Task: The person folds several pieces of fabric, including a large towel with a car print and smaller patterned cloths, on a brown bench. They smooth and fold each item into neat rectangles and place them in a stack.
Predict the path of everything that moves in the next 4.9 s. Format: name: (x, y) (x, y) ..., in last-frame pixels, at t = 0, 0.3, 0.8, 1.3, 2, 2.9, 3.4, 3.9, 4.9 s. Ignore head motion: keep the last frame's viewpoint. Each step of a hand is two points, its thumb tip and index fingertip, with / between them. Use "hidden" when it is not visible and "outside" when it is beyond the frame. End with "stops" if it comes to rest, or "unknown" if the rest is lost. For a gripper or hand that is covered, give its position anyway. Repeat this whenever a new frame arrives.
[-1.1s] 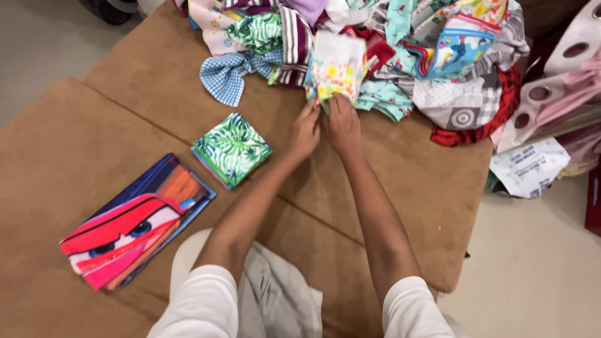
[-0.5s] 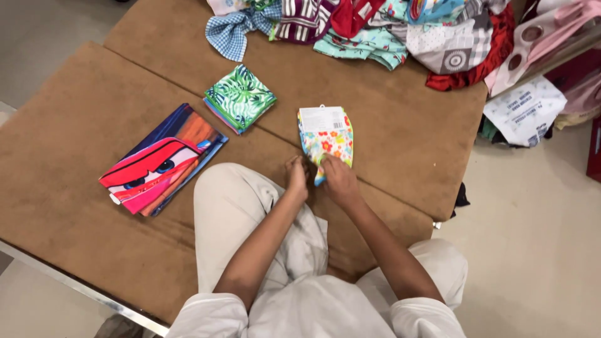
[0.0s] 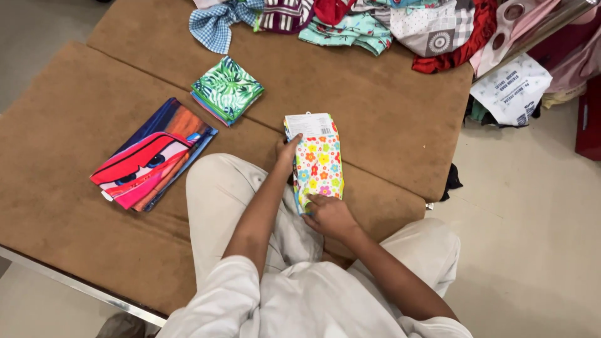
floral cloth pack with white label: (316, 161) (322, 143) (371, 86) (346, 148) (359, 104) (276, 100) (211, 122) (97, 114) (87, 115)
left hand: (299, 135)/(294, 135) (316, 115)/(312, 107) (344, 116)/(358, 94) (326, 168)/(330, 175) (357, 107)/(355, 95) (209, 75)/(217, 65) (147, 157)/(145, 147) (36, 159)/(32, 160) (70, 167)/(37, 162)
right hand: (306, 217)/(308, 206) (345, 146)/(340, 144) (392, 111)/(392, 96) (375, 164)/(376, 158) (380, 118)/(383, 104) (333, 145)/(336, 131) (248, 94)/(246, 75) (125, 70)/(126, 58) (121, 119)/(96, 97)

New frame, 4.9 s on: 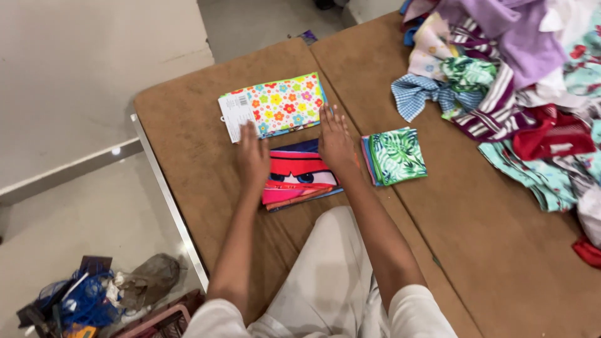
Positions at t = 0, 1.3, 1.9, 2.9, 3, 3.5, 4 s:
left hand: (265, 141)/(249, 124) outside (571, 294)/outside outside outside (589, 221)/outside (590, 190)/outside
right hand: (323, 132)/(323, 107) outside (571, 276)/outside (594, 287)/outside outside (596, 226)/outside (597, 187)/outside

